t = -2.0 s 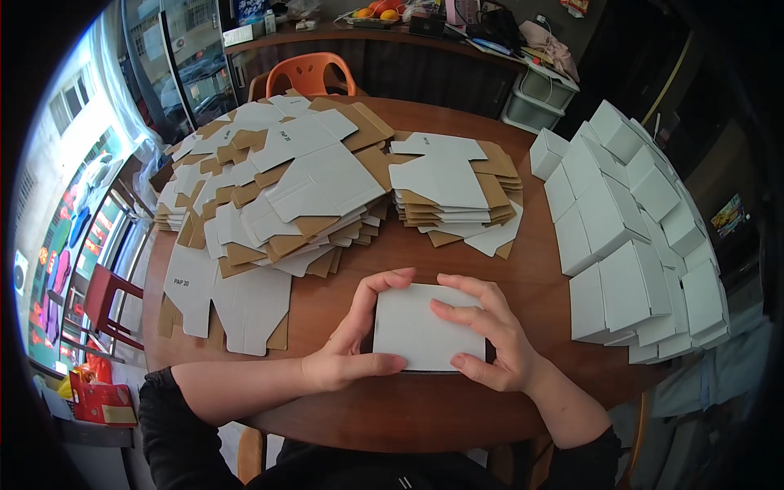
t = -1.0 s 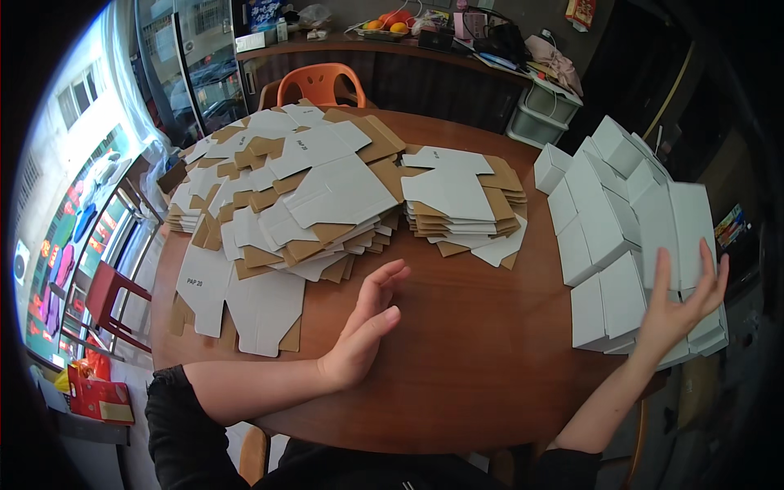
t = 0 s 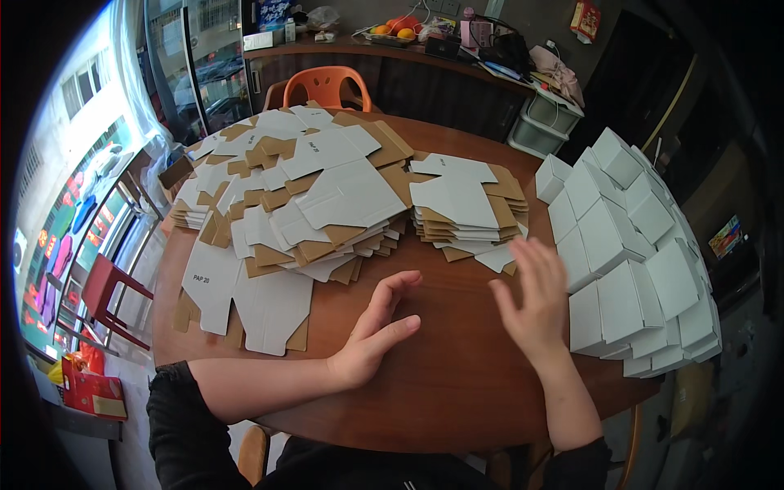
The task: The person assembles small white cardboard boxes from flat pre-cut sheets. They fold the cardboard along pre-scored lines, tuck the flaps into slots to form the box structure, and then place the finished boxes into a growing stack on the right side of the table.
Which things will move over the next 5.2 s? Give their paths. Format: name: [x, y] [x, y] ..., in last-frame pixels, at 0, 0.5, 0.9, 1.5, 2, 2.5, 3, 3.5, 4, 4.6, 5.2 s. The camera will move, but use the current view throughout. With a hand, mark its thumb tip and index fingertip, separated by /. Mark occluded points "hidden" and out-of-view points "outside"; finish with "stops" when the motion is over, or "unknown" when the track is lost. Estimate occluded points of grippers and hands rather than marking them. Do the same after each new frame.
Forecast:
white and brown foldable cardboard box blank: [343, 180] [343, 180] [343, 180] [362, 179] [426, 254] [459, 263] [477, 284] [490, 360] [489, 360] [457, 268] [459, 278]
left hand: [414, 323]/[419, 276] [418, 319]/[423, 276] [419, 320]/[422, 278] [405, 309]/[403, 270] [334, 288]/[377, 266] [396, 310]/[394, 272] [399, 324]/[404, 286] [398, 338]/[418, 308] [394, 341]/[414, 309] [391, 316]/[379, 251] [396, 320]/[395, 266]
right hand: [497, 282]/[513, 245] [435, 249]/[461, 192] [408, 246]/[426, 174] [412, 233]/[395, 206] [513, 272]/[505, 258] [549, 268]/[555, 236] [537, 258]/[520, 259] [540, 273]/[515, 291] [547, 264]/[516, 275] [535, 263]/[506, 254] [509, 281]/[510, 249]

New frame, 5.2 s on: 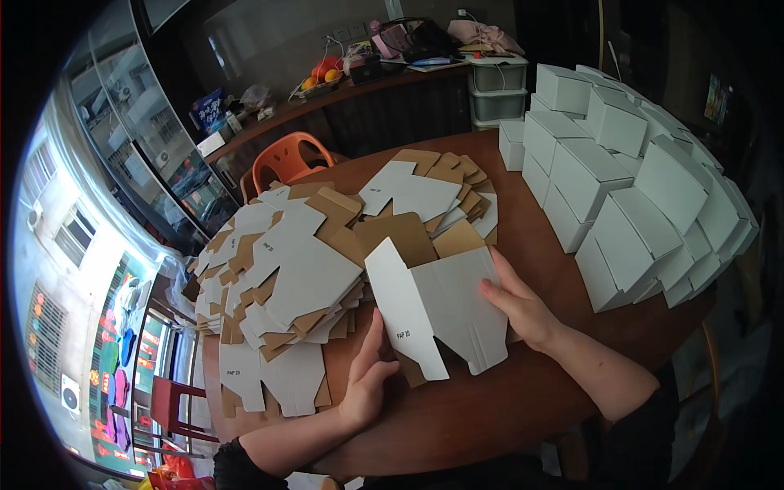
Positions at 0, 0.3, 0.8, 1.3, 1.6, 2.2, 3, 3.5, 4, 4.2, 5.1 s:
white and brown foldable cardboard box blank: [431, 298] [416, 311] [408, 322] [414, 322] [400, 337] [420, 344] [419, 356] [422, 358] [426, 361] [420, 361] [420, 361]
left hand: [392, 356]/[379, 307] [371, 363]/[394, 313] [380, 397]/[417, 346] [380, 415]/[375, 329] [402, 417]/[363, 335] [415, 423]/[368, 335] [409, 420]/[376, 339] [406, 406]/[381, 328] [394, 390]/[387, 328] [377, 374]/[378, 326] [366, 358]/[381, 333]
right hand: [483, 279]/[480, 244] [461, 322]/[463, 261] [477, 370]/[468, 270] [483, 378]/[468, 272] [466, 403]/[458, 287] [468, 405]/[469, 280] [475, 400]/[451, 312] [465, 380]/[444, 318] [461, 362]/[440, 317] [457, 361]/[440, 309] [454, 346]/[446, 316]

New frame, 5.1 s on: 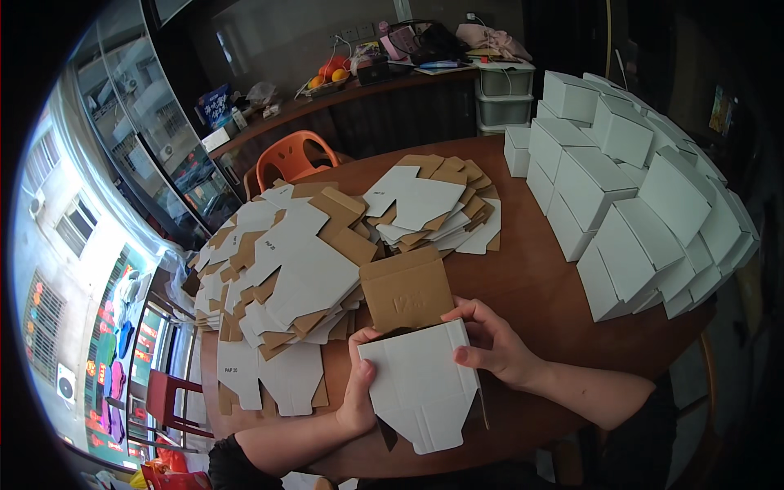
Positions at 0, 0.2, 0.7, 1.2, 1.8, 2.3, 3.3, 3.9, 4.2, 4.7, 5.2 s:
white and brown foldable cardboard box blank: [419, 365] [418, 365] [418, 373] [420, 383] [425, 393] [426, 391] [429, 395] stops
left hand: [365, 361]/[381, 336] [364, 360]/[374, 325] [361, 353]/[382, 334] [364, 348]/[389, 335] [369, 355]/[392, 342] [370, 353]/[391, 337] [380, 359]/[394, 353] [384, 359]/[398, 345] [384, 363]/[397, 350] stops
right hand: [454, 352]/[447, 320] [455, 351]/[449, 311] [452, 356]/[443, 312] [448, 348]/[445, 339] [456, 356]/[434, 334] [456, 352]/[436, 322] [458, 339]/[438, 341] [454, 338]/[437, 339] [454, 341]/[438, 344] stops

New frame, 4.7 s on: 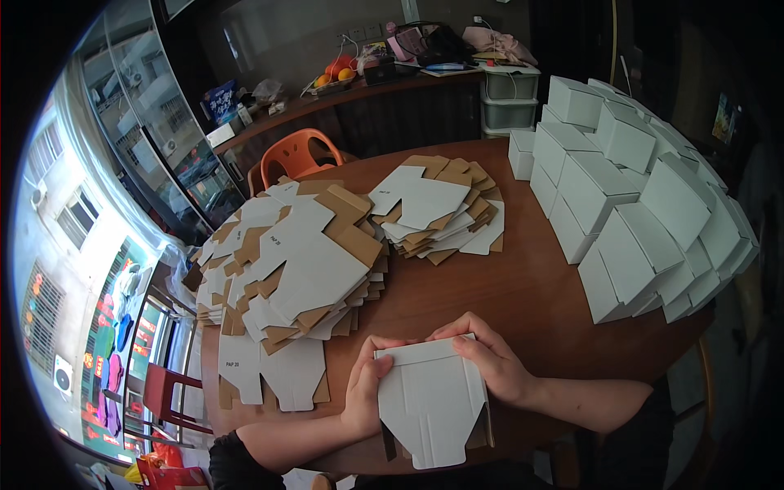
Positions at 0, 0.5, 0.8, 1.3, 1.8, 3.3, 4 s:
white and brown foldable cardboard box blank: [431, 397] [429, 398] [428, 399] [432, 396] [430, 397] [451, 401] [451, 403]
left hand: [387, 357]/[402, 348] [384, 360]/[400, 350] [383, 362]/[401, 352] [385, 357]/[401, 347] [383, 363]/[400, 349] [430, 428]/[390, 332] [423, 413]/[415, 364]
right hand: [457, 340]/[441, 342] [456, 342]/[442, 344] [456, 343]/[440, 346] [458, 337]/[440, 341] [457, 344]/[440, 342] [478, 353]/[458, 350] [472, 354]/[454, 359]

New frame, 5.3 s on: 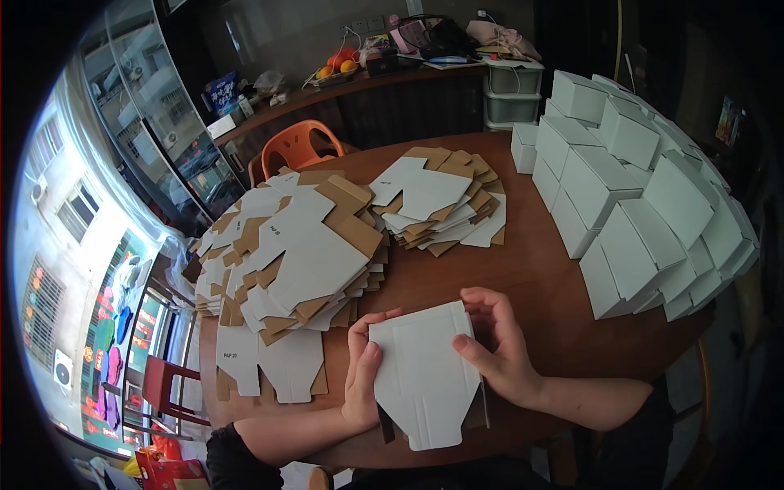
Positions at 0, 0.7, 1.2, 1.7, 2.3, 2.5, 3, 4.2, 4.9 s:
white and brown foldable cardboard box blank: [425, 371] [428, 369] [429, 372] [428, 379] [428, 379] [428, 378] [422, 352] [433, 340] [436, 343]
left hand: [375, 345]/[383, 314] [378, 342]/[386, 315] [380, 344]/[389, 318] [376, 343]/[390, 321] [379, 343]/[391, 324] [377, 342]/[392, 325] [332, 349]/[363, 289] [377, 346]/[379, 295] [383, 352]/[384, 293]
right hand: [457, 340]/[467, 303] [457, 336]/[464, 306] [459, 333]/[458, 304] [460, 336]/[458, 316] [459, 334]/[450, 322] [457, 340]/[449, 315] [465, 372]/[448, 298] [480, 303]/[457, 278] [474, 320]/[443, 293]

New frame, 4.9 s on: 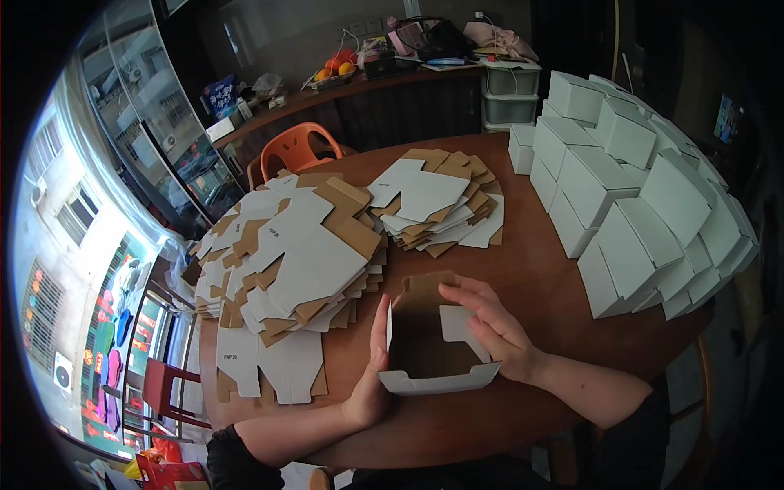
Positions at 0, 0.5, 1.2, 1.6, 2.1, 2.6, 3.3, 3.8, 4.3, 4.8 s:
left hand: [382, 352]/[383, 294] [384, 348]/[382, 292] [387, 349]/[388, 296] [387, 345]/[397, 301] [391, 346]/[393, 301] [396, 349]/[394, 301] [399, 354]/[393, 300] [395, 352]/[398, 314] [334, 362]/[399, 329] [431, 393]/[401, 320]
right hand: [473, 320]/[442, 294] [476, 314]/[448, 279] [469, 318]/[446, 279] [468, 315]/[445, 279] [469, 314]/[444, 281] [474, 310]/[461, 272] [468, 319]/[452, 276] [469, 317]/[454, 278] [505, 305]/[464, 310] [474, 333]/[463, 343]

